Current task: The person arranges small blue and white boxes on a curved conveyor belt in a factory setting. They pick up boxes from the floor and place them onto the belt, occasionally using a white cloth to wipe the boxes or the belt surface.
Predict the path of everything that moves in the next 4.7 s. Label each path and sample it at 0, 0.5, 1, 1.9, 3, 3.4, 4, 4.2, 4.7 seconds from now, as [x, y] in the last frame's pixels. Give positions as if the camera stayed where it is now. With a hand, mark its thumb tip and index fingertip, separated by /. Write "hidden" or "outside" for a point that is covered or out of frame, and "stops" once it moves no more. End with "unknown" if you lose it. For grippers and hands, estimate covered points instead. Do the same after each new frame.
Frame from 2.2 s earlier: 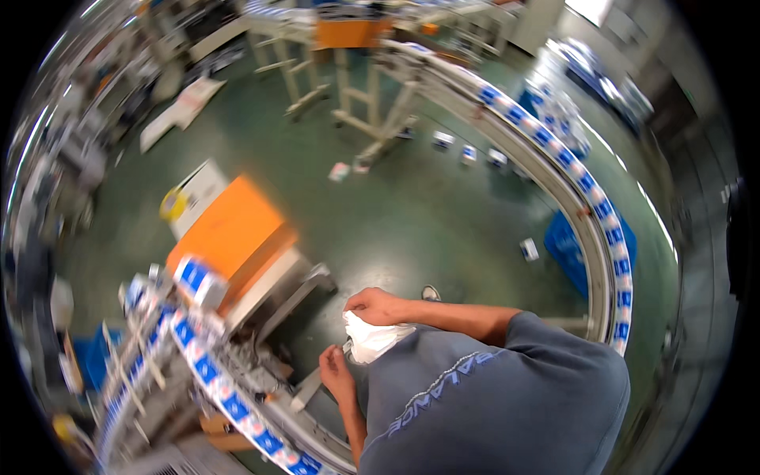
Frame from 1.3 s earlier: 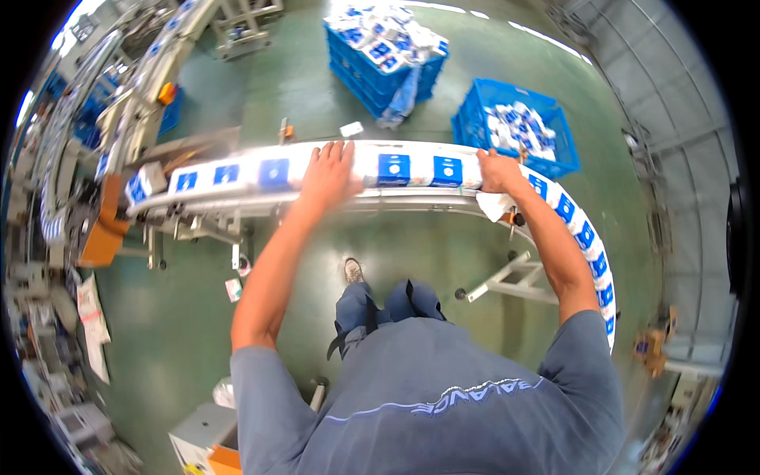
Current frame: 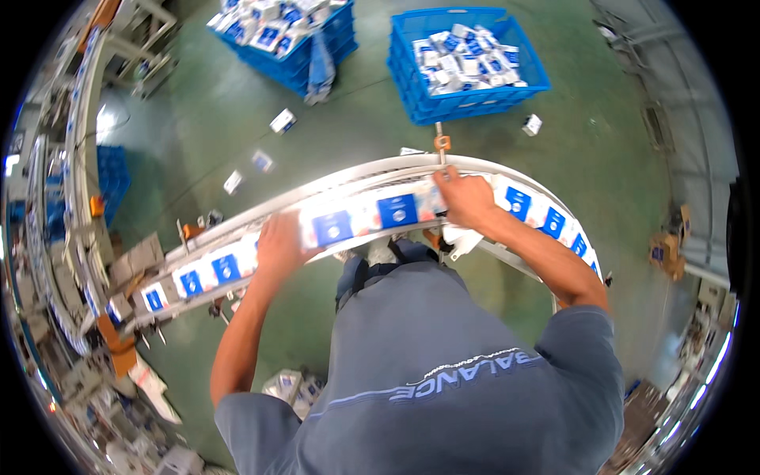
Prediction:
white tissue wad: [461, 241] [577, 98] [481, 224] [509, 237] [508, 246] [501, 246] [492, 274] [584, 175] [537, 269]
row of blue and white tissue packs: [368, 217] [500, 3] hidden hidden hidden hidden hidden hidden hidden
row of blue and white tissue packs: hidden hidden [354, 210] [357, 227] hidden hidden hidden hidden hidden
row of blue and white tissue packs: hidden hidden hidden hidden [450, 212] [416, 228] [399, 253] [518, 137] hidden
left hand: [315, 248]/[296, 210] [441, 53]/outside [297, 251]/[267, 214] [300, 262]/[266, 241] [339, 265]/[305, 229] [360, 269]/[336, 228] [369, 274]/[351, 247] [469, 188]/[463, 129] [365, 242]/[343, 218]
right hand: [457, 207]/[443, 180] [565, 68]/[560, 36] [459, 204]/[445, 164] [499, 199]/[493, 160] [496, 230]/[494, 196] [486, 228]/[483, 195] [489, 238]/[477, 207] [588, 142]/[587, 101] [526, 253]/[526, 212]

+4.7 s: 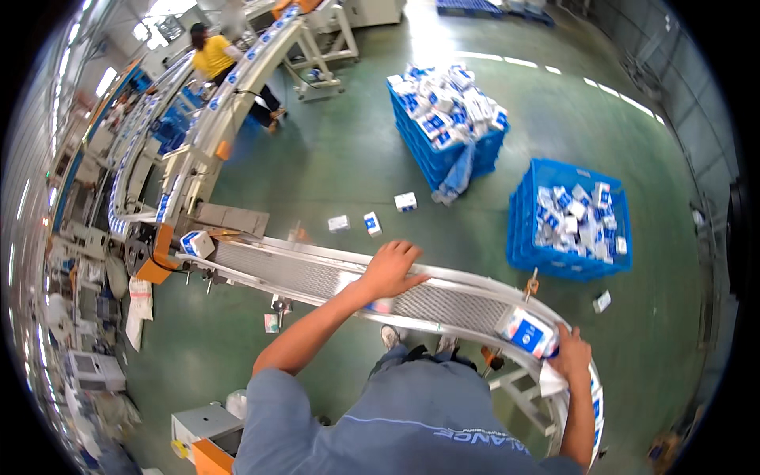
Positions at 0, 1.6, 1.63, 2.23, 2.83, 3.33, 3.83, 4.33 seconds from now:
white tissue wad: [551, 380] [616, 290] [627, 273] [470, 383] [322, 378] [229, 418] outside outside
row of blue and white tissue packs: [528, 334] [538, 236] [554, 213] hidden hidden hidden hidden hidden
left hand: [427, 277]/[420, 251] [470, 255]/[472, 205] [508, 235]/[513, 183] [416, 349]/[414, 341] [271, 406]/[273, 403] outside outside outside
right hand: [547, 362]/[561, 324] [610, 260]/[615, 216] [626, 243]/[633, 196] [470, 350]/[462, 339] [301, 362]/[296, 363] [219, 420]/[216, 419] outside outside

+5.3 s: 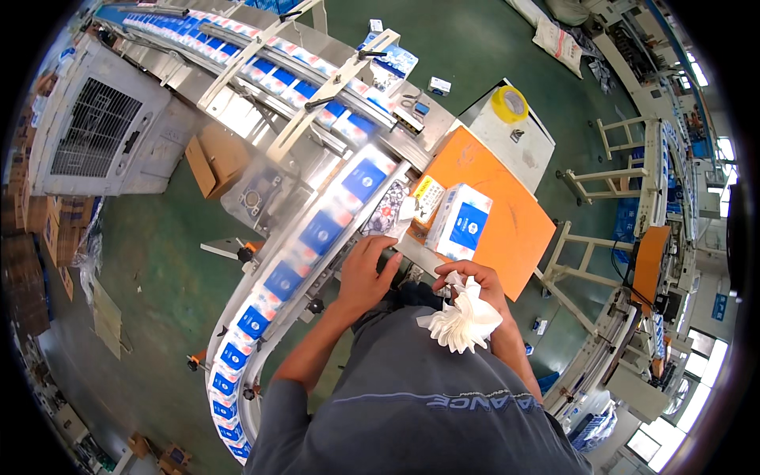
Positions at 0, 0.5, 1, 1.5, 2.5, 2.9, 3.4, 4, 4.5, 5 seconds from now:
white tissue wad: [461, 318] [466, 339] [495, 393] [487, 459] outside outside outside outside outside outside
row of blue and white tissue packs: hidden hidden hidden [529, 458] outside hidden hidden hidden hidden hidden
row of blue and white tissue packs: hidden hidden hidden hidden hidden [499, 462] [489, 470] outside hidden hidden
left hand: [398, 258]/[393, 242] [422, 278]/[422, 268] [513, 353]/[512, 350] [537, 423]/[546, 424] outside [530, 471]/[536, 467] [503, 458]/[510, 460] outside [524, 460]/[531, 458] [495, 468]/[502, 472]
right hand: [447, 289]/[440, 272] [460, 306]/[453, 294] [519, 380]/[517, 372] [496, 462]/[500, 463] outside outside outside outside outside outside

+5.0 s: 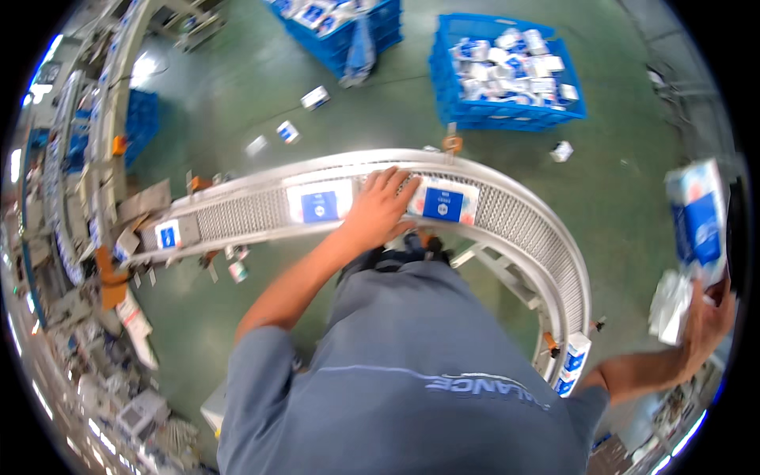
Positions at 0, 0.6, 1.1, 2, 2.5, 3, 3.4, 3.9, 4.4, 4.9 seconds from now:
white tissue wad: [671, 306] [417, 272] [329, 307] [258, 297] [298, 272] [276, 336] [224, 399] [200, 378] [186, 369] [168, 371]
left hand: [410, 220]/[415, 180] [228, 457]/[191, 430] unknown
right hand: [698, 268]/[717, 242] [395, 241]/[367, 226] [303, 284]/[290, 282] [237, 285]/[229, 281] [264, 254]/[264, 253] [247, 337]/[244, 340] [207, 385]/[212, 389] [197, 382]/[202, 373] [183, 366]/[183, 364] [169, 381]/[154, 357]

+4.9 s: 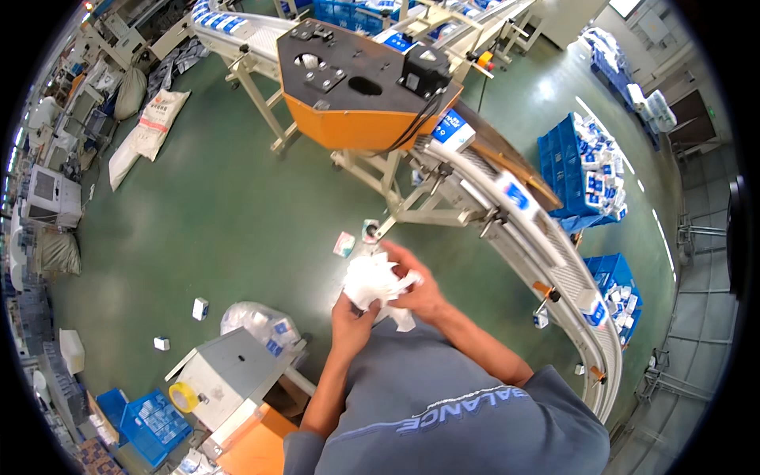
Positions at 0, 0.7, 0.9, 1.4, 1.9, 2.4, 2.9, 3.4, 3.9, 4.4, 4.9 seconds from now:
white tissue wad: [375, 283] [398, 321] [413, 322] [484, 308] [512, 314] [480, 310] [428, 314] [367, 280] [343, 227] [356, 266] [380, 259]
left hand: [377, 304]/[369, 284] [393, 336]/[383, 312] [399, 335]/[400, 312] [487, 318]/[478, 277] [505, 305]/[504, 284] [480, 319]/[470, 295] [428, 318]/[421, 310] [369, 286]/[366, 284] [348, 231]/[342, 227] [357, 269]/[353, 264] [382, 262]/[378, 266]
right hand: [384, 304]/[381, 245] [396, 336]/[408, 275] [414, 332]/[417, 295] [500, 323]/[502, 298] [519, 314]/[518, 297] [488, 312]/[490, 297] [427, 305]/[426, 301] [373, 273]/[377, 270] [364, 232]/[366, 227] [390, 261]/[389, 259] [394, 250]/[400, 242]

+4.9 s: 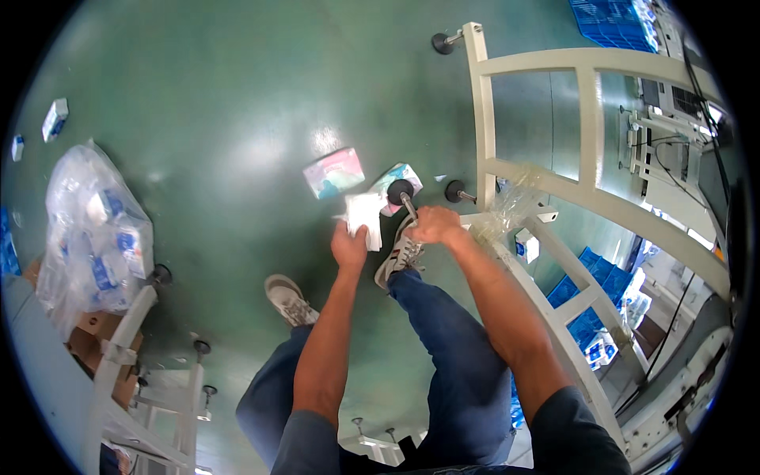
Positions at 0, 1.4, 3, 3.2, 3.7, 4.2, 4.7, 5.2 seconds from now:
white tissue wad: [363, 218] [400, 184] [402, 187] [398, 187] [426, 209] stops
pink and teal tissue pack: [397, 186] [430, 191] [375, 197] [370, 195] hidden hidden hidden hidden
blue and white tissue pack: hidden hidden hidden hidden hidden hidden [677, 418] [642, 461]
left hand: [364, 226]/[350, 224] [399, 207]/[390, 189] [414, 208]/[404, 205] [412, 210]/[397, 209] [434, 240]/[417, 239] unknown
right hand: [407, 234]/[422, 223] [422, 239]/[434, 232] [430, 243]/[443, 235] [422, 242]/[434, 233] [441, 276]/[448, 257] outside [642, 441]/[636, 427] [652, 427]/[652, 414]

